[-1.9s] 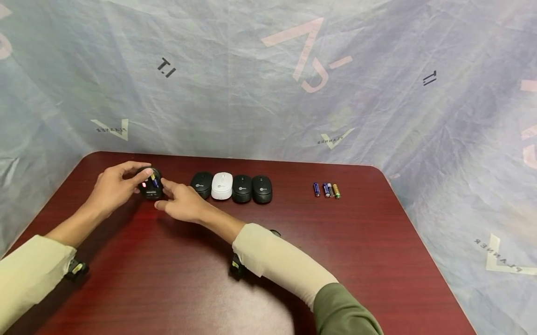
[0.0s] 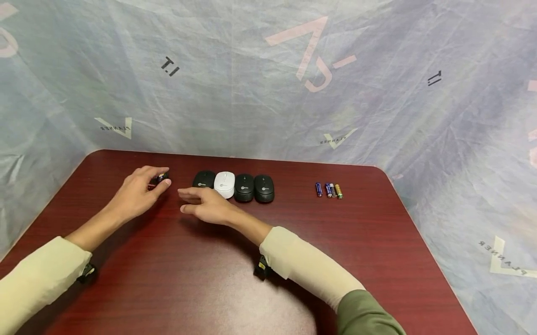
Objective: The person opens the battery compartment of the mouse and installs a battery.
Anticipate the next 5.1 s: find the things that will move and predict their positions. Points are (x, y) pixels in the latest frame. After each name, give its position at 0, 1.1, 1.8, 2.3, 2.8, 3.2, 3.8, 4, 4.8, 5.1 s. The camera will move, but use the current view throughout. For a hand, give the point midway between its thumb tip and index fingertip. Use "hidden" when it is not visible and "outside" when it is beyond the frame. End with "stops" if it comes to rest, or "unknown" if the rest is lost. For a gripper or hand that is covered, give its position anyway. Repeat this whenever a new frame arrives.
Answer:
black wireless mouse: (204, 181) (204, 184) (198, 198) (198, 211) (199, 217) (199, 219) (200, 220) (200, 220) (207, 216) (212, 211)
left hand: (169, 174) (201, 189) (194, 202) (196, 216) (197, 225) (195, 225) (197, 227) (197, 227) (203, 213) (206, 205)
right hand: (179, 199) (210, 195) (205, 210) (208, 224) (210, 227) (212, 224) (212, 224) (212, 224) (217, 212) (221, 209)

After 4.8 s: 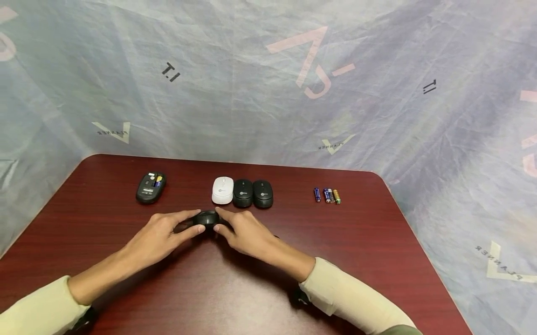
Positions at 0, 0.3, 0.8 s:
black wireless mouse: (206, 221) (211, 216) (223, 210)
left hand: (202, 218) (205, 210) (216, 209)
right hand: (216, 217) (221, 214) (233, 208)

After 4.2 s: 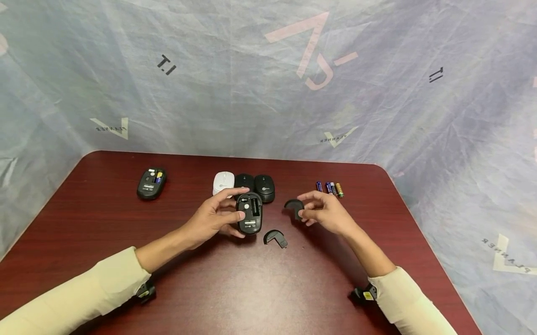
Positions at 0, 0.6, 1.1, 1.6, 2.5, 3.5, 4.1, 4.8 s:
black battery cover: (294, 207) (296, 221) (296, 224) stops
right hand: (300, 206) (301, 222) (304, 218) (314, 211) (340, 189) (351, 186) (348, 183) (343, 187)

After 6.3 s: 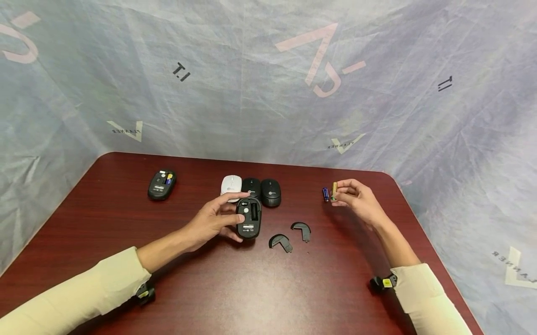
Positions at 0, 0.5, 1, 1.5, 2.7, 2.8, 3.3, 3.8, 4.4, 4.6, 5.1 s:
yellow AA battery: (334, 192) (313, 197) (286, 208) (270, 204) (261, 211) (262, 211) (260, 215) (258, 220) (259, 221) (259, 221) (243, 216)
left hand: (247, 207) (247, 208) (251, 208) (252, 208) (255, 209) (255, 209) (254, 209) (254, 213) (254, 213) (254, 213) (233, 212)
right hand: (337, 190) (315, 194) (287, 204) (271, 201) (260, 211) (260, 211) (260, 210) (257, 210) (257, 212) (258, 211) (247, 215)

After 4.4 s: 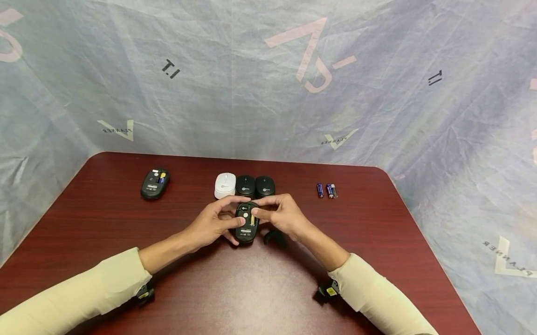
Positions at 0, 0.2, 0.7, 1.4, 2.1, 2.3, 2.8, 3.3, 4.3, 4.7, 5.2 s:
black wireless mouse: (247, 222) (247, 223) (232, 218) (207, 213) (192, 204) (191, 198) (186, 188) stops
yellow AA battery: (253, 218) (253, 218) (237, 213) (213, 207) (198, 197) (196, 192) (191, 182) stops
left hand: (248, 211) (248, 210) (227, 210) (203, 204) (184, 201) (182, 198) (179, 192) (178, 191) (197, 193) (210, 194) (231, 198)
right hand: (251, 209) (251, 208) (241, 212) (216, 217) (198, 208) (196, 203) (190, 193) (187, 192) (201, 203) (214, 212) (244, 212)

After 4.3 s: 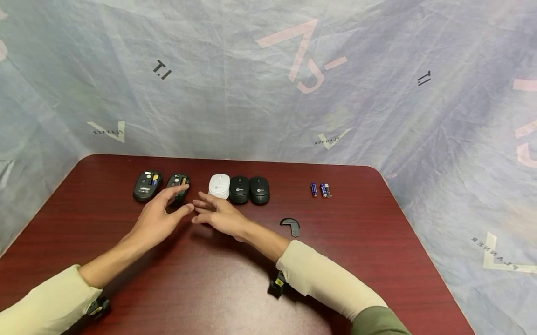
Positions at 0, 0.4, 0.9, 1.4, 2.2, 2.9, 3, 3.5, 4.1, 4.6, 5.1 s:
black wireless mouse: (259, 190) (259, 190) (259, 190) (259, 190) (259, 190) (274, 193) (276, 194) (282, 196) stops
left hand: (190, 194) (203, 195) (225, 199) (244, 195) (257, 199) (270, 201) (273, 201) (279, 204) (279, 197) stops
right hand: (195, 205) (208, 214) (238, 213) (267, 201) (267, 197) (281, 200) (283, 201) (290, 203) (292, 197) unknown

